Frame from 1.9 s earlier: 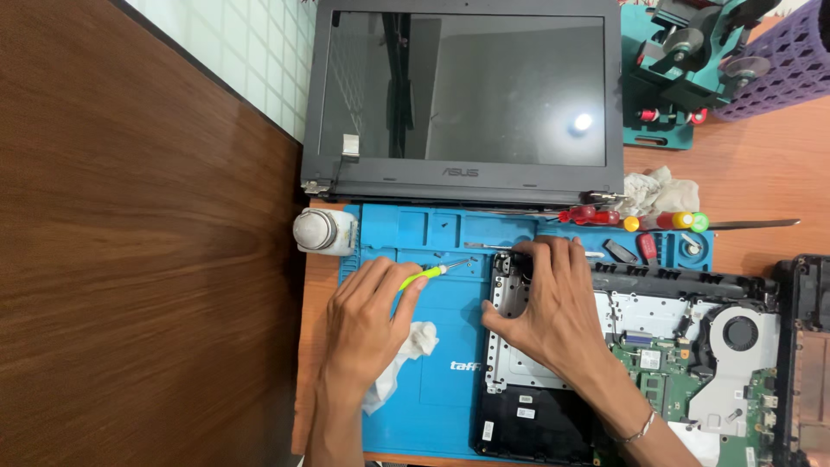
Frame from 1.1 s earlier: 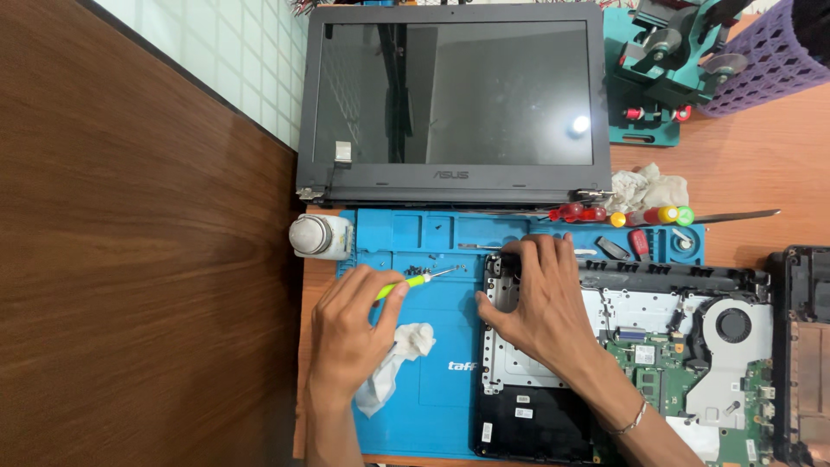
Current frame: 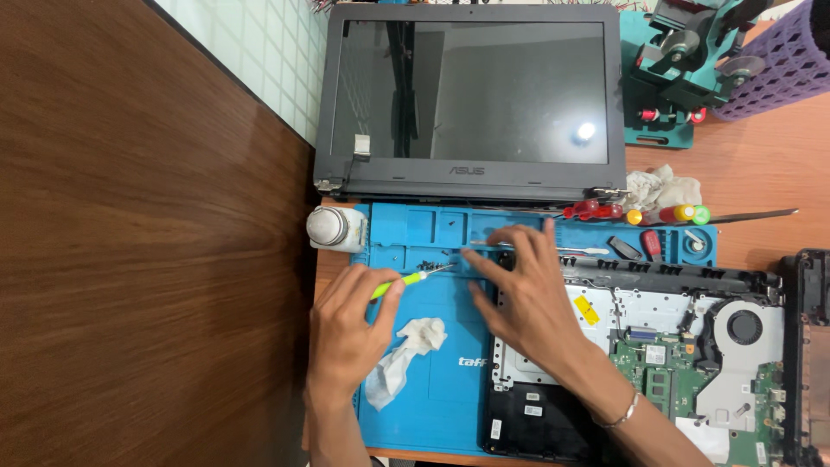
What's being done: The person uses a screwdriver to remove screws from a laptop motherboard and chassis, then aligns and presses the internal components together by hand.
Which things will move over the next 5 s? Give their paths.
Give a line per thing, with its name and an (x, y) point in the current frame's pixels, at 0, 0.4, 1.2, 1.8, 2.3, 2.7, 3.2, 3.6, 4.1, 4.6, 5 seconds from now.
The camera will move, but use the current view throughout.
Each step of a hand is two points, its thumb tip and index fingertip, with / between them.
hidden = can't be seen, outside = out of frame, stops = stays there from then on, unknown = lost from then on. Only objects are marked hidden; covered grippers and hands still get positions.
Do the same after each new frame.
yellow-green screwdriver: (411, 279) (434, 280) (405, 272) (406, 251) (414, 259) (474, 301) (532, 323) (542, 334) (528, 336) (506, 291) (508, 279)
left hand: (399, 284)/(393, 279) (425, 287)/(418, 281) (392, 280)/(388, 272) (395, 263)/(391, 254) (399, 269)/(394, 261) (452, 304)/(448, 300) (513, 320)/(506, 320) (528, 333)/(520, 328) (521, 343)/(509, 334) (502, 292)/(485, 295) (508, 279)/(491, 284)
right hand: (476, 289)/(465, 255) (483, 294)/(483, 252) (461, 295)/(452, 260) (473, 289)/(470, 242) (492, 279)/(494, 232) (522, 299)/(521, 277) (572, 313)/(574, 304) (575, 324)/(577, 314) (539, 331)/(536, 313) (534, 321)/(530, 287) (531, 320)/(524, 281)

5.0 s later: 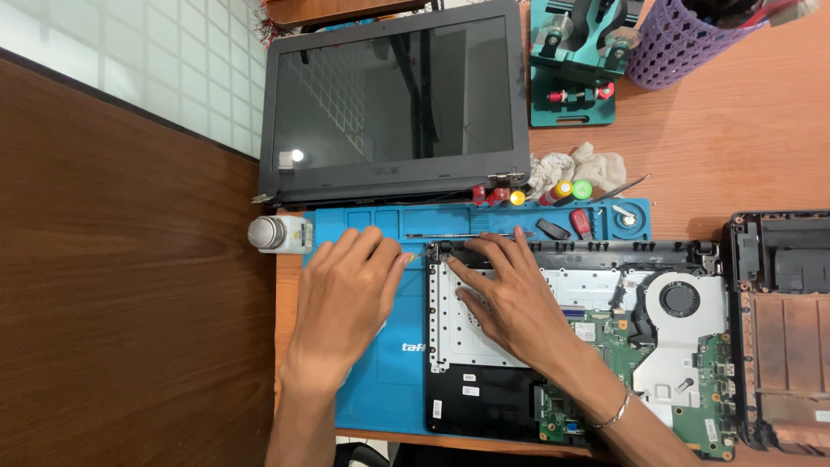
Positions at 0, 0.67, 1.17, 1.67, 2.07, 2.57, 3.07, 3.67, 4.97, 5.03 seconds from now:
yellow-green screwdriver: (410, 258) (416, 253) (411, 261) (366, 273) (356, 290) (325, 280) (336, 269) (360, 297) (394, 317) (395, 317)
left hand: (409, 259)/(394, 265) (421, 259)/(400, 254) (414, 265)/(393, 268) (364, 284)/(356, 273) (353, 300)/(348, 287) (321, 291)/(314, 282) (333, 278)/(329, 269) (356, 310)/(345, 296) (389, 329)/(385, 319) (392, 326)/(386, 320)
right hand: (461, 297)/(450, 261) (462, 296)/(449, 260) (460, 298)/(447, 262) (438, 304)/(425, 261) (409, 311)/(397, 271) (413, 311)/(401, 280) (416, 308)/(408, 275) (417, 297)/(415, 269) (442, 316)/(442, 307) (442, 315)/(442, 306)

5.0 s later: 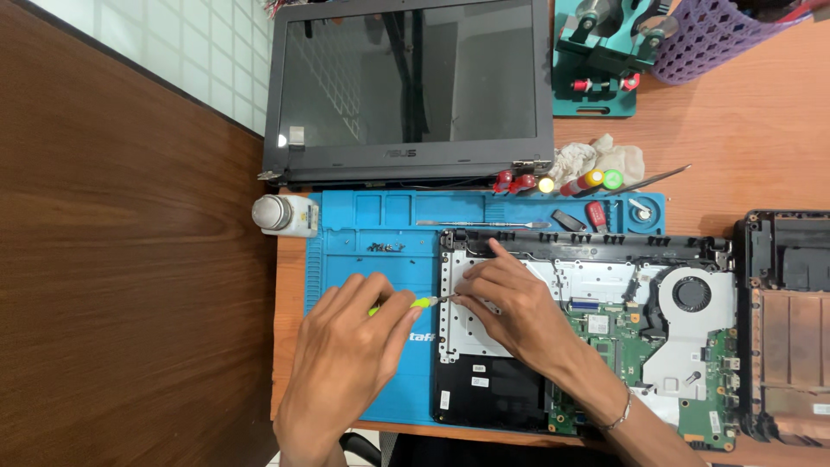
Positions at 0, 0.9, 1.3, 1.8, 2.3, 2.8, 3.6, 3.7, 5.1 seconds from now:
yellow-green screwdriver: (419, 304) (407, 308) (338, 303) (328, 297) (355, 269) (353, 288) (342, 310) (342, 310) (340, 294)
left hand: (416, 313)/(408, 307) (399, 320)/(390, 308) (332, 314)/(322, 308) (324, 305)/(318, 300) (351, 281)/(344, 274) (347, 299)/(339, 293) (332, 323)/(323, 313) (334, 321)/(325, 313) (332, 306)/(325, 299)
right hand: (460, 304)/(461, 295) (473, 302)/(467, 291) (447, 301)/(444, 289) (417, 284)/(416, 275) (421, 279)/(416, 264) (409, 283)/(407, 260) (406, 291)/(398, 275) (406, 291)/(398, 275) (396, 286)/(393, 260)

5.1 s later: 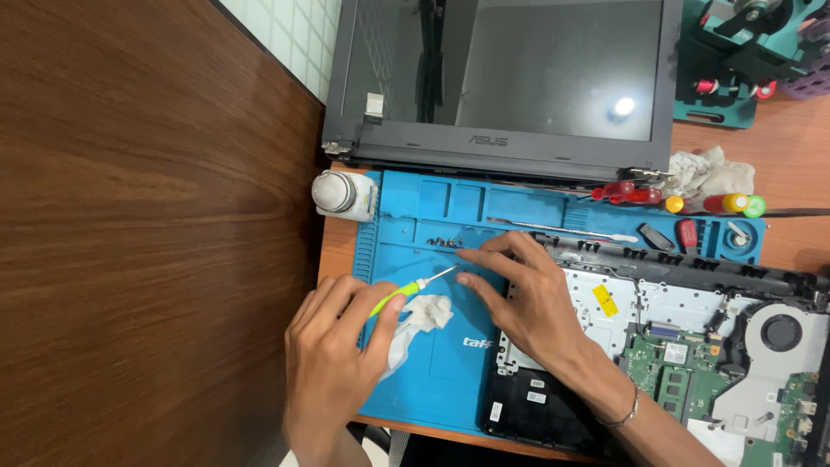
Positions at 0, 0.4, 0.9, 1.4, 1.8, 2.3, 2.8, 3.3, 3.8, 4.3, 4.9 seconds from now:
yellow-green screwdriver: (407, 289) (408, 303) (393, 297) (405, 303) (412, 312) (443, 329) (480, 307) (473, 296) (436, 295) (427, 290) (599, 320)
laptop chassis with motherboard and fan: (655, 358) (655, 358) (655, 358) (655, 358) (655, 358) (655, 358) (629, 361) (638, 361) (612, 361) (598, 359) (617, 363)
tiny black screw: hidden (460, 277) (451, 275) (451, 280) (459, 287) (501, 302) hidden hidden hidden hidden hidden
left hand: (398, 302)/(389, 293) (398, 312)/(388, 303) (381, 310)/(372, 299) (395, 313)/(387, 308) (404, 323)/(394, 314) (433, 338)/(422, 328) (469, 319)/(472, 316) (461, 307)/(472, 301) (422, 311)/(444, 293) (414, 304)/(428, 285) (593, 322)/(583, 312)
right hand: (461, 284)/(461, 255) (465, 289)/(464, 273) (460, 288)/(454, 272) (457, 289)/(455, 274) (467, 299)/(463, 285) (541, 324)/(547, 262) (715, 364)/(773, 324) (718, 368)/(801, 334) (723, 372)/(805, 329) (773, 387)/(827, 339) (785, 312)/(806, 275)

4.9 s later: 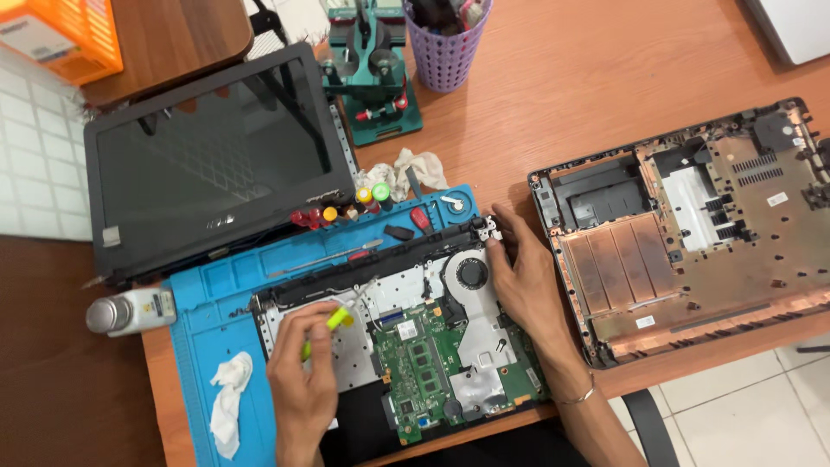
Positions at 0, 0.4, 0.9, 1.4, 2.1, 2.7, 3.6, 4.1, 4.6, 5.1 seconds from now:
yellow-green screwdriver: (337, 318) (401, 278) (429, 256) (473, 227) (471, 217) hidden hidden hidden hidden hidden
left hand: (320, 322)/(330, 317) (388, 278)/(390, 286) (421, 260)/(412, 262) (467, 232)/(451, 226) (488, 229)/(471, 225) (480, 228)/(481, 223) (480, 236)/(489, 221) (472, 240)/(489, 220) stops

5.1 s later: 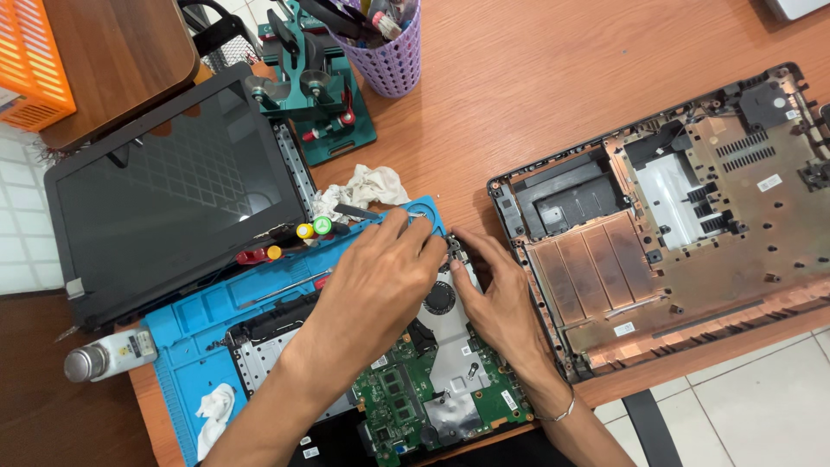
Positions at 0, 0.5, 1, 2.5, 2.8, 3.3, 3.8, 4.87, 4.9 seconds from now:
left hand: (411, 273)/(428, 251) (415, 280)/(438, 252) (419, 280)/(427, 260) (435, 278)/(439, 259) (431, 276)/(431, 261) (427, 280)/(433, 260) (434, 278)/(438, 262) stops

